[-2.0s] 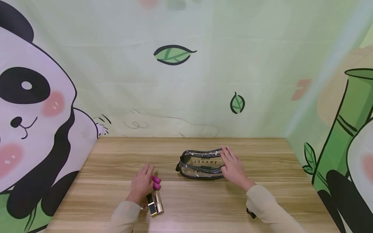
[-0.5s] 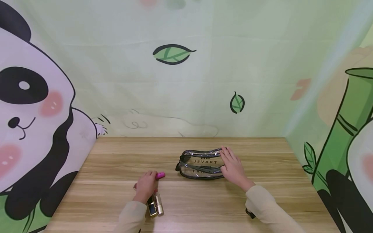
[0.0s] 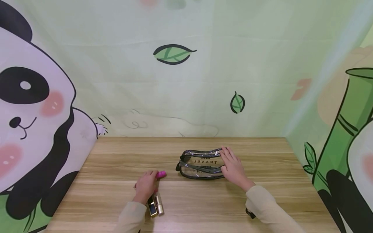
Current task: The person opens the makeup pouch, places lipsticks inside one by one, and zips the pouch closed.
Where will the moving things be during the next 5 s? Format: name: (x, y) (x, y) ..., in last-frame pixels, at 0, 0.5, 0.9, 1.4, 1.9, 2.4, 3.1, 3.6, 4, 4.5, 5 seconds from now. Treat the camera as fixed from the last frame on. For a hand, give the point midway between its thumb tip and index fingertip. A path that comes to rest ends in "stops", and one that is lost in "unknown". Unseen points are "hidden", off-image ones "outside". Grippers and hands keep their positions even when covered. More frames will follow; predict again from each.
bright pink lipstick tube: (160, 175) (162, 167) (167, 159) (178, 154) (187, 156) (196, 157) (204, 160) (206, 161) (208, 162) stops
bright pink lipstick tube: hidden (157, 189) (160, 184) (158, 178) (156, 172) (160, 169) (163, 161) (165, 157) (165, 151) (165, 147) (165, 141)
left hand: (157, 174) (160, 163) (165, 156) (174, 151) (183, 152) (191, 153) (197, 156) (199, 156) stops

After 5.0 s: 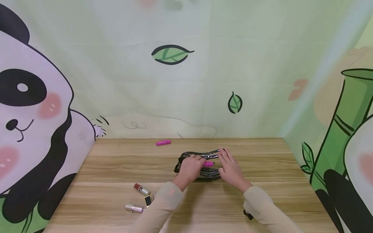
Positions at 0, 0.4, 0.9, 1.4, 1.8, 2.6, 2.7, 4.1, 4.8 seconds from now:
left hand: (199, 159) (199, 160) (198, 160) (198, 159) (195, 161) (173, 163) (170, 164) (143, 179) (143, 182)

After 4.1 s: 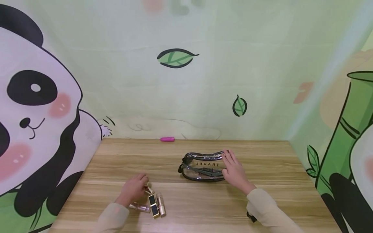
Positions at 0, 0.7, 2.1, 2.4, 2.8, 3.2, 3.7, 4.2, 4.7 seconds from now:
silver lipstick with red tip: (147, 190) (148, 188) (150, 176) (156, 172) (163, 169) (168, 166) (176, 164) (186, 162) (196, 162)
left hand: (148, 179) (147, 182) (150, 172) (155, 169) (160, 166) (165, 163) (174, 161) (182, 159) (190, 159)

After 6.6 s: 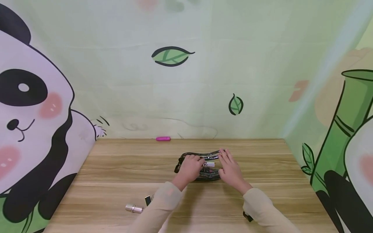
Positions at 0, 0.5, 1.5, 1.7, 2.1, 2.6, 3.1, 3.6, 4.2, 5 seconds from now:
silver lipstick with red tip: (207, 164) (208, 164) (204, 166) (203, 165) (201, 165) stops
left hand: (199, 160) (199, 161) (200, 160) (200, 160) (198, 160) (197, 160) (195, 161) (192, 160) (188, 162) (176, 167)

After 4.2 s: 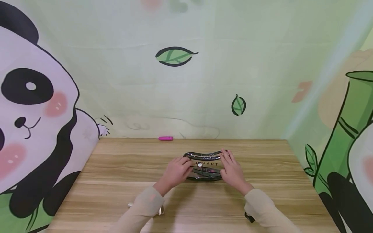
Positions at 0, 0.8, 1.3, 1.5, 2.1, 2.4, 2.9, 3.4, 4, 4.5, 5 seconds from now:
slim gold lipstick: (162, 210) (162, 210) (162, 210) (162, 210) (162, 210) (162, 210) (162, 210) (162, 210) (161, 205) (166, 204) (169, 201)
left hand: (190, 161) (178, 166) (172, 171) (170, 174) (166, 182) (163, 184) (160, 187) (160, 188) (160, 189) (162, 190) (164, 191)

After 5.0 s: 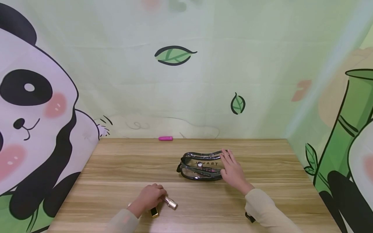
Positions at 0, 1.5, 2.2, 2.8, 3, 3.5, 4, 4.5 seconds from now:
slim gold lipstick: (169, 201) (171, 182) (172, 180) (179, 176) (181, 175) (188, 173) (193, 169) (201, 165)
left hand: (164, 191) (166, 176) (167, 173) (173, 170) (175, 169) (181, 167) (186, 164) (193, 159)

